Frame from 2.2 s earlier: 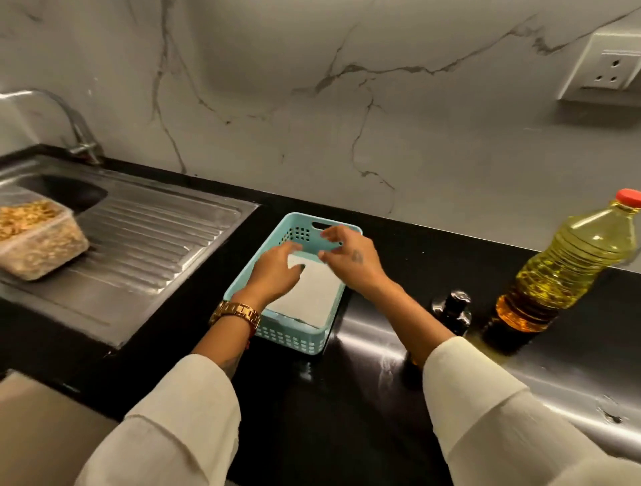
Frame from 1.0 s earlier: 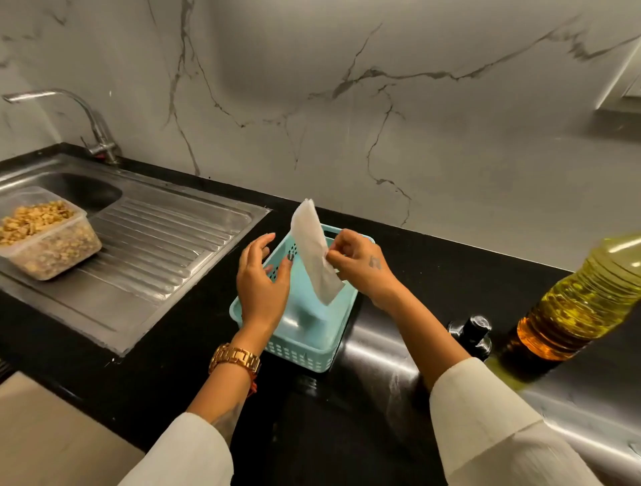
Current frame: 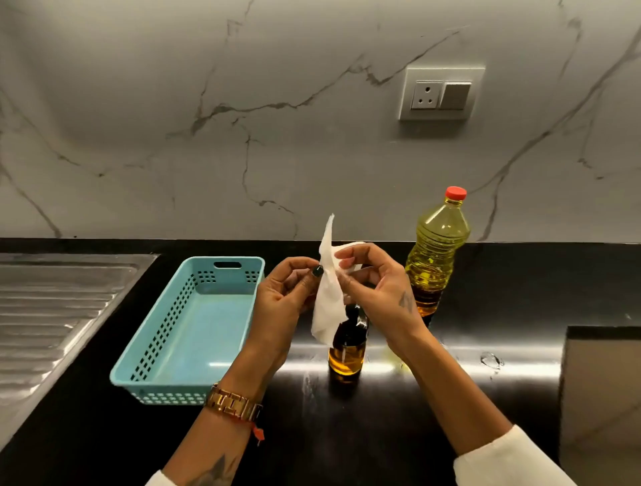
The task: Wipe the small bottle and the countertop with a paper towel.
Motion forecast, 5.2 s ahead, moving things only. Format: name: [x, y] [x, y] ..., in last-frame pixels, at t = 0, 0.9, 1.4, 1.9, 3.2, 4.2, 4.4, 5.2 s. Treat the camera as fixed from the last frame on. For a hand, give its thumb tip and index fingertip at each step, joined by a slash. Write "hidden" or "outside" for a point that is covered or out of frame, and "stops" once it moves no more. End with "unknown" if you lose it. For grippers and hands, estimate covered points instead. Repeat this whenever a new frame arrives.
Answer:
white paper towel: [330, 286] [357, 284] [368, 281] [373, 292] [384, 302] [341, 307] [352, 313] [381, 323]
left hand: [318, 274]/[322, 264] [348, 267]/[354, 254] [360, 276]/[364, 266] [376, 280]/[375, 255] [393, 299]/[383, 284] [349, 320]/[345, 314] [357, 323]/[351, 305] [353, 322]/[353, 296]
right hand: [328, 270]/[337, 255] [359, 263]/[368, 258] [380, 271]/[387, 270] [373, 285]/[388, 241] [389, 314]/[392, 292] [352, 332]/[336, 319] [361, 331]/[352, 324] [392, 331]/[382, 313]

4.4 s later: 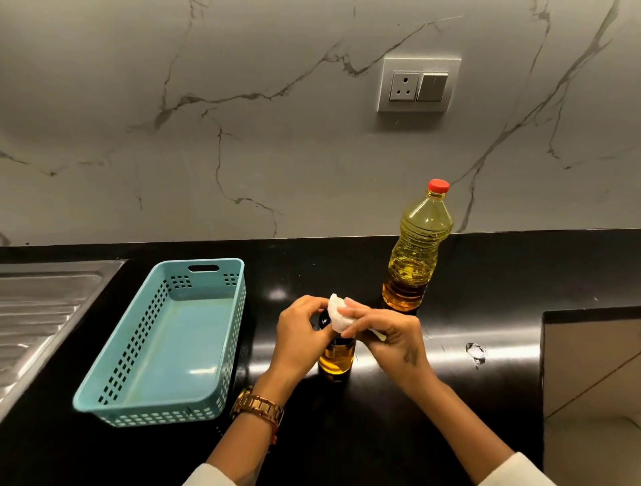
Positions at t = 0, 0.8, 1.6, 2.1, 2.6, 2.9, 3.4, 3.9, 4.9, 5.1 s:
white paper towel: [340, 314] [369, 322] [380, 305] [365, 339] [362, 341] [379, 316] [366, 315] [363, 310] [377, 333] [380, 307]
small oil bottle with black cap: [337, 348] [338, 342] [346, 343] [342, 342] [344, 336] [346, 336] [349, 340] [350, 339] [356, 341] [356, 339]
left hand: [345, 324]/[338, 305] [340, 323]/[340, 296] [353, 319]/[350, 296] [345, 319]/[347, 292] [342, 316]/[348, 287] [342, 316]/[348, 287] [347, 317]/[351, 285] [346, 318]/[354, 288] [355, 316]/[354, 289] [354, 314]/[354, 287]
right hand: [350, 332]/[341, 326] [380, 329]/[371, 312] [381, 313]/[372, 291] [366, 357]/[359, 332] [361, 356]/[356, 330] [376, 330]/[373, 305] [369, 325]/[357, 300] [363, 310]/[351, 289] [384, 347]/[367, 321] [382, 314]/[369, 292]

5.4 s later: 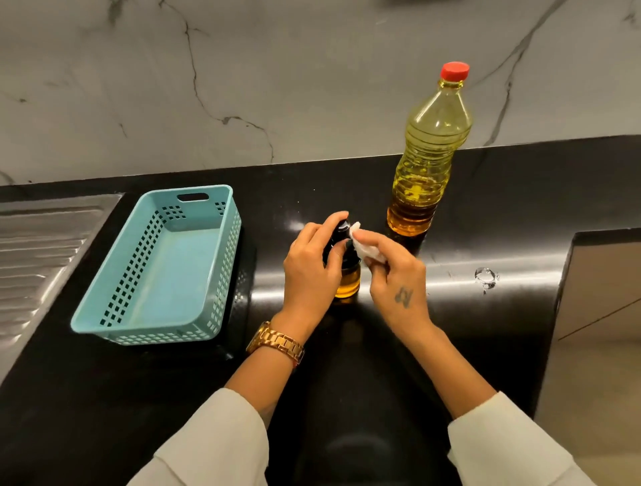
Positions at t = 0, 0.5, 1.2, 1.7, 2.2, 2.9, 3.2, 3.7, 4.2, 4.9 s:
white paper towel: [366, 248] [366, 236] [370, 250] [367, 239] [371, 241] [372, 263] [372, 238] [373, 244] [369, 251] [369, 240]
right hand: [376, 257]/[359, 229] [364, 241]/[353, 220] [368, 256]/[365, 225] [371, 242]/[365, 215] [370, 243]/[361, 230] [360, 267]/[369, 254] [364, 240]/[361, 225] [364, 252]/[364, 231] [370, 250]/[361, 232] [368, 242]/[364, 224]

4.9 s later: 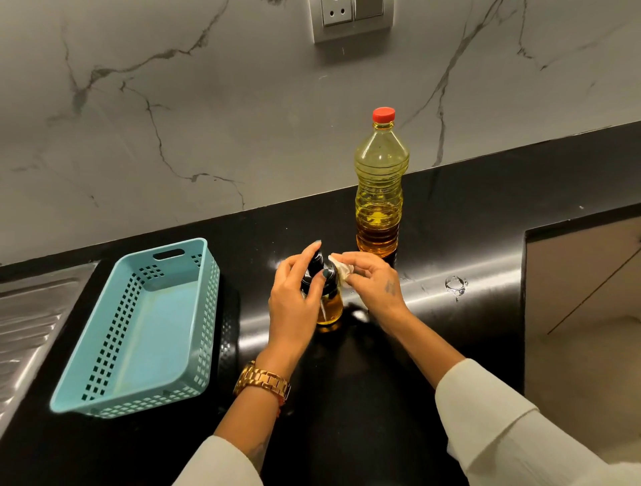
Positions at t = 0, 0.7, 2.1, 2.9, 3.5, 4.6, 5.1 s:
white paper towel: [340, 269] [346, 269] [356, 289] [341, 257] [345, 260] [351, 281] [352, 285]
left hand: [322, 272]/[318, 239] [327, 274]/[314, 236] [323, 277]/[316, 255] [318, 277]/[316, 255] [313, 275]/[316, 250] [330, 276]/[318, 258] [329, 274]/[321, 259]
right hand: [339, 271]/[333, 255] [346, 277]/[343, 261] [348, 293]/[346, 278] [340, 260]/[338, 252] [343, 267]/[340, 249] [346, 283]/[338, 267] [348, 282]/[345, 270]

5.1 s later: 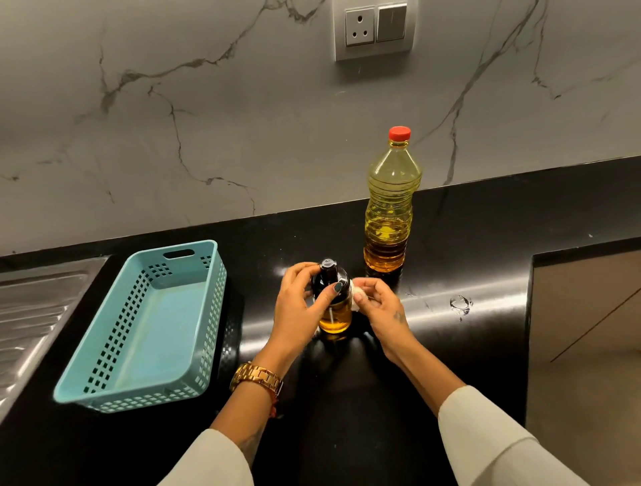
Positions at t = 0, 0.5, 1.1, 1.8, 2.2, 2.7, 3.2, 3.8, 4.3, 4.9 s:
white paper towel: [358, 298] [359, 299] [361, 302] [358, 291] [360, 303] [360, 310] [358, 313] [360, 310] [359, 289] [356, 280]
left hand: [336, 285]/[329, 269] [333, 283]/[325, 261] [326, 279]/[326, 258] [352, 296]/[331, 266] [346, 301]/[326, 263] [340, 301]/[334, 266] [355, 293]/[330, 258] [346, 298]/[326, 260] [345, 299]/[319, 256] [349, 300]/[325, 260]
right hand: [353, 293]/[351, 282] [356, 302]/[354, 285] [357, 302]/[353, 287] [355, 295]/[349, 280] [359, 310]/[353, 294] [361, 319]/[359, 303] [357, 319]/[359, 304] [358, 317]/[355, 296] [356, 295]/[352, 277] [354, 285]/[352, 269]

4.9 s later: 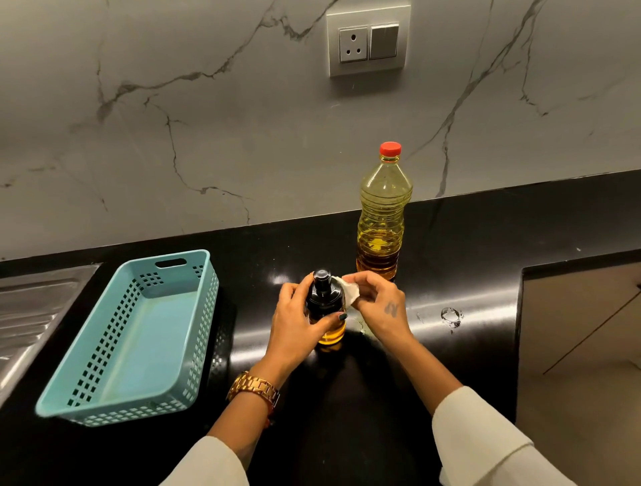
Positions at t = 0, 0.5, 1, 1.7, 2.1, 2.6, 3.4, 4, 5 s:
white paper towel: [348, 292] [347, 282] [355, 279] [346, 277] [353, 309] [348, 319] [354, 322] [340, 329] [410, 324]
small oil bottle with black cap: [327, 309] [327, 309] [325, 309] [328, 310] [331, 312] [321, 278] [332, 274] [332, 277] [320, 254]
left hand: [340, 312]/[317, 272] [345, 313]/[317, 273] [339, 319]/[302, 251] [347, 322]/[305, 276] [356, 326]/[327, 292] [344, 287]/[317, 259] [359, 281]/[326, 251] [358, 287]/[327, 254] [340, 262]/[313, 239]
right hand: [346, 297]/[344, 281] [349, 291]/[345, 272] [357, 288]/[352, 270] [347, 281]/[339, 265] [353, 311]/[334, 301] [339, 327]/[351, 302] [352, 325]/[359, 300] [337, 339]/[330, 310] [418, 333]/[413, 309]

